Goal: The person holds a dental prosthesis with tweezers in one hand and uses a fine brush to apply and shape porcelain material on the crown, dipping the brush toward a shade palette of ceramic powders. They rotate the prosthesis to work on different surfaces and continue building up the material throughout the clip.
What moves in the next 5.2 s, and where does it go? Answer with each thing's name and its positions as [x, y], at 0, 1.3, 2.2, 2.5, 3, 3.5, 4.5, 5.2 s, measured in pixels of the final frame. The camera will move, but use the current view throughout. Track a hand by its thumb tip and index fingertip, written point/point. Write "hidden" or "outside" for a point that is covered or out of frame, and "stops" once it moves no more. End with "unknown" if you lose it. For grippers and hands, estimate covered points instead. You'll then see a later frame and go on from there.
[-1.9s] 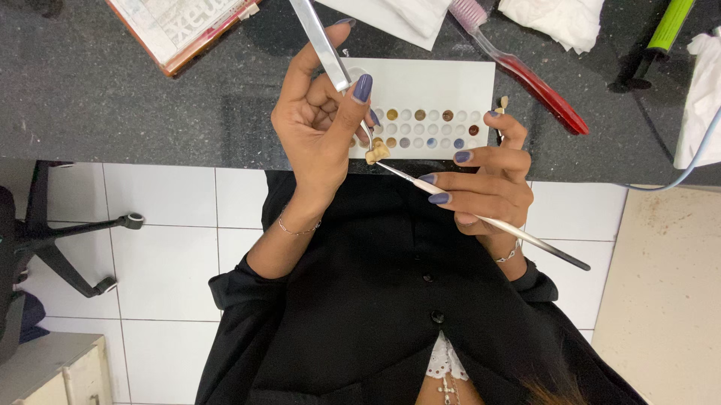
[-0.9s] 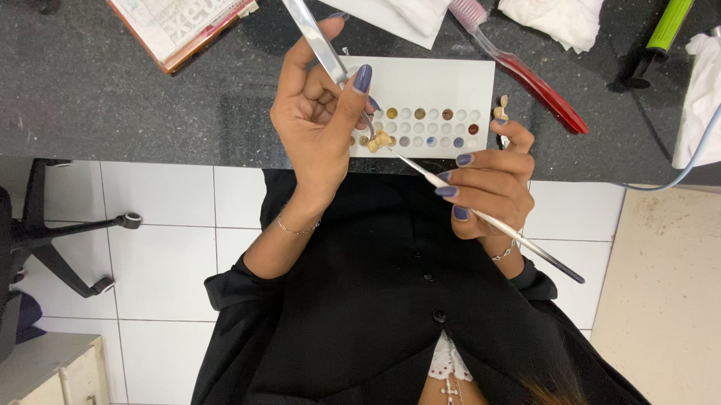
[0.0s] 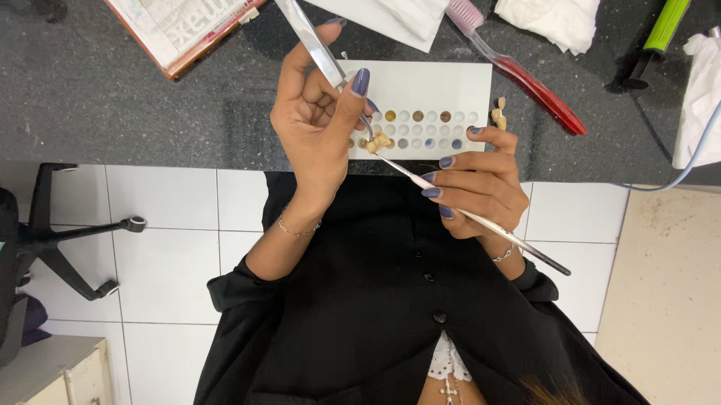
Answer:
fine white brush with dark end: [473, 215] [482, 218] [484, 211] [490, 216] [495, 216] [492, 215] [514, 204] [514, 198]
left hand: [362, 83]/[333, 43] [360, 85]/[330, 43] [362, 84]/[332, 41] [362, 83]/[332, 41] [365, 85]/[333, 41] [369, 89]/[335, 46] [362, 83]/[326, 30] [366, 86]/[336, 35]
right hand: [439, 201]/[435, 195] [452, 215]/[446, 194] [449, 206]/[445, 189] [453, 205]/[446, 189] [458, 207]/[451, 193] [452, 206]/[448, 191] [494, 203]/[477, 179] [476, 188]/[463, 172]

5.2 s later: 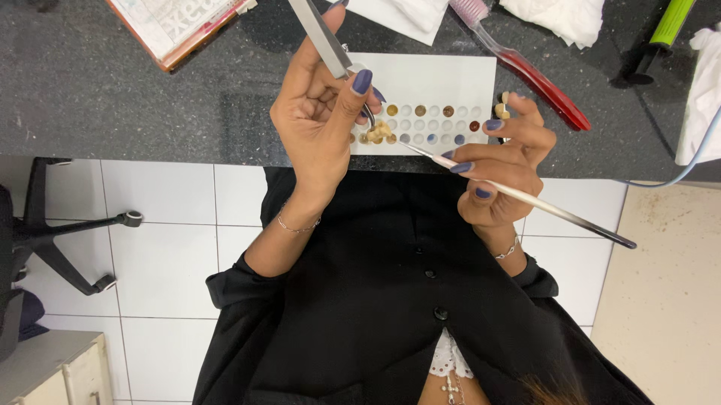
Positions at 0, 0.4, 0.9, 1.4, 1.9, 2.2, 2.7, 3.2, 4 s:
curved metal tweezers: [331, 54] [329, 52] [269, 58] [265, 64] [276, 61] [281, 62] [291, 62] [293, 62] [303, 63]
tooth-colored dental prosthesis: [379, 133] [378, 131] [362, 115] [368, 88] [374, 78] [378, 77] [384, 102] [387, 106] [393, 112]
fine white brush with dark end: [516, 194] [507, 191] [496, 181] [466, 185] [463, 185] [461, 184] [516, 188] [513, 184] [504, 177]
left hand: [367, 79]/[336, 26] [366, 79]/[337, 30] [324, 78]/[276, 34] [312, 74]/[261, 36] [314, 67]/[219, 34] [317, 72]/[212, 40] [323, 71]/[223, 32] [327, 75]/[209, 42] [336, 73]/[212, 32]
right hand: [477, 184]/[465, 167] [473, 184]/[461, 165] [459, 161]/[457, 155] [435, 177]/[427, 167] [429, 176]/[425, 170] [426, 175]/[421, 167] [501, 188]/[483, 173] [494, 174]/[475, 172] [483, 172]/[471, 159]

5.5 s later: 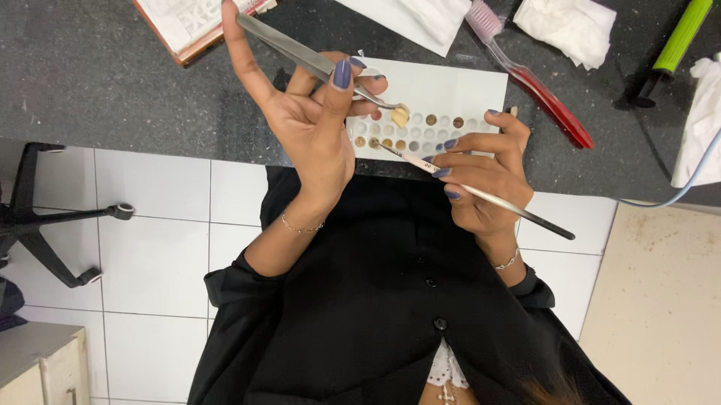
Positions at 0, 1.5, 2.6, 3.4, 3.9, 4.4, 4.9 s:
curved metal tweezers: [318, 64] [319, 58] [309, 67] [297, 62] [304, 63] [312, 96] [326, 90]
tooth-colored dental prosthesis: [400, 116] [401, 116] [395, 117] [389, 106] [382, 114] [387, 168] [401, 165]
fine white brush with dark end: [477, 191] [501, 189] [471, 203] [486, 187] [529, 201] [551, 171] [551, 199]
left hand: [343, 78]/[234, 35] [349, 75]/[236, 26] [338, 80]/[230, 37] [327, 76]/[215, 41] [323, 72]/[222, 25] [339, 112]/[231, 33] [355, 116]/[247, 39]
right hand: [443, 183]/[444, 173] [485, 182]/[481, 167] [416, 188]/[421, 175] [451, 164]/[449, 152] [505, 184]/[501, 167] [515, 151]/[499, 140] [539, 198]/[528, 172]

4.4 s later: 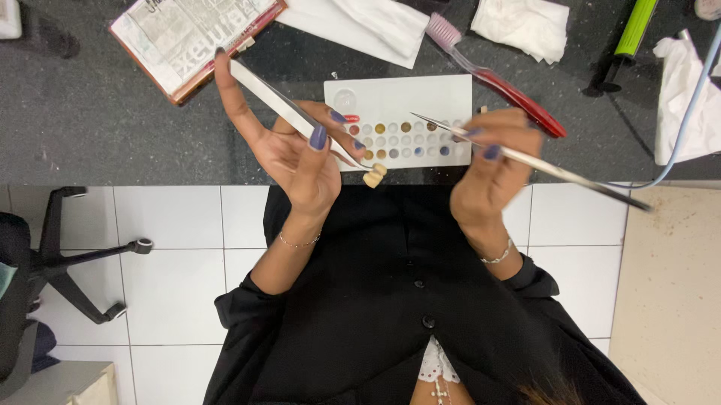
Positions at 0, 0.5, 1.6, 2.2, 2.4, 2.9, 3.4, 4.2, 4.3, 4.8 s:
curved metal tweezers: [297, 117] [309, 110] [318, 92] stops
tooth-colored dental prosthesis: [375, 175] [388, 172] [392, 151] [388, 157] [389, 157] [389, 157] [390, 157] [392, 140] [393, 140] [394, 150]
fine white brush with dark end: [530, 161] [532, 188] [553, 189] [532, 224] [519, 233] [508, 235] [513, 236] [540, 198] [537, 200] [547, 212]
left hand: [323, 129]/[219, 70] [338, 131]/[233, 74] [344, 107]/[244, 56] [342, 112]/[248, 51] [343, 111]/[249, 51] [344, 111]/[251, 52] [346, 112]/[252, 52] [334, 110]/[228, 63] [333, 108]/[229, 65] [336, 111]/[236, 62]
right hand: [493, 146]/[478, 138] [519, 188]/[508, 165] [504, 187]/[482, 170] [496, 232]/[475, 203] [480, 238]/[456, 207] [464, 236]/[451, 207] [465, 234]/[449, 202] [507, 202]/[502, 176] [506, 203]/[502, 179] [508, 220]/[482, 188]

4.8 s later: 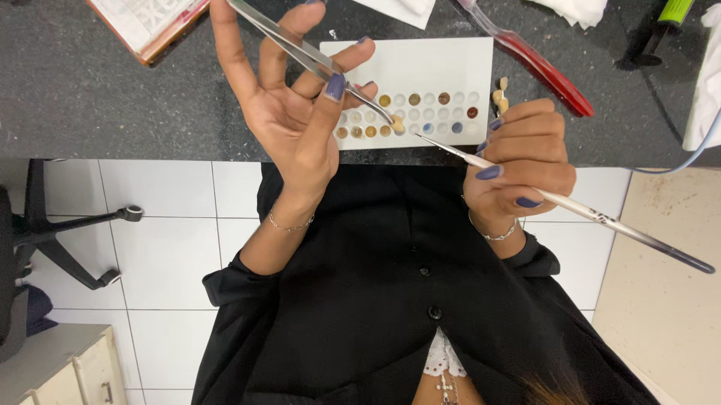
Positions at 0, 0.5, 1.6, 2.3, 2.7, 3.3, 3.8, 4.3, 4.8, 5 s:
curved metal tweezers: [313, 60] [334, 52] [331, 57] [329, 53] [328, 56] [333, 62] stops
tooth-colored dental prosthesis: [398, 125] [407, 107] [405, 122] [403, 122] [402, 126] [400, 133] [405, 132] stops
fine white brush with dark end: [563, 201] [574, 193] [544, 207] [551, 207] [555, 203] [553, 193] [566, 187] [571, 181] [575, 180] [576, 183]
left hand: [335, 79]/[219, 15] [348, 71]/[312, 12] [341, 67]/[313, 5] [341, 64]/[318, 11] [341, 71]/[322, 24] [343, 69]/[336, 28] [348, 68]/[346, 42] stops
right hand: [521, 209]/[493, 171] [533, 191]/[509, 162] [501, 216]/[463, 173] [500, 211]/[466, 170] [505, 199]/[472, 166] [501, 190]/[473, 161] [513, 178]/[483, 159] [516, 167]/[486, 153] [520, 166]/[488, 154] [519, 170]/[486, 159]

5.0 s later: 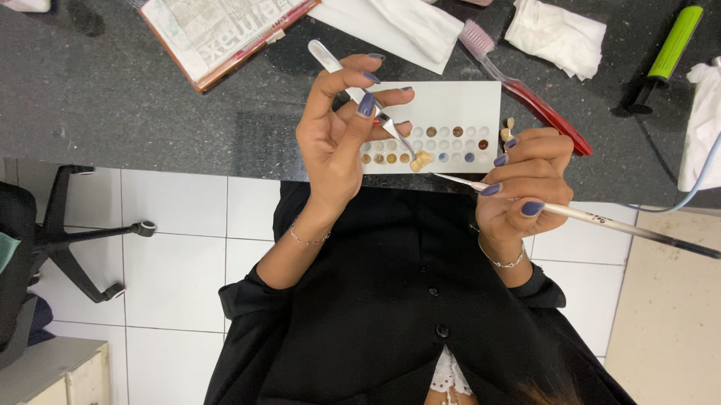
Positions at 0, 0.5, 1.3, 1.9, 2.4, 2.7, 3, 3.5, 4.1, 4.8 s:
fine white brush with dark end: [578, 215] [559, 230] [555, 237] [557, 238] [563, 239] [566, 238] [566, 236] [571, 237] [570, 242] [560, 242]
right hand: [525, 200]/[494, 190] [515, 226]/[485, 196] [510, 241]/[479, 207] [508, 241]/[478, 208] [519, 242]/[481, 205] [519, 238]/[484, 205] [524, 240]/[490, 205] [522, 235]/[486, 200] [522, 242]/[483, 206] [510, 243]/[475, 207]

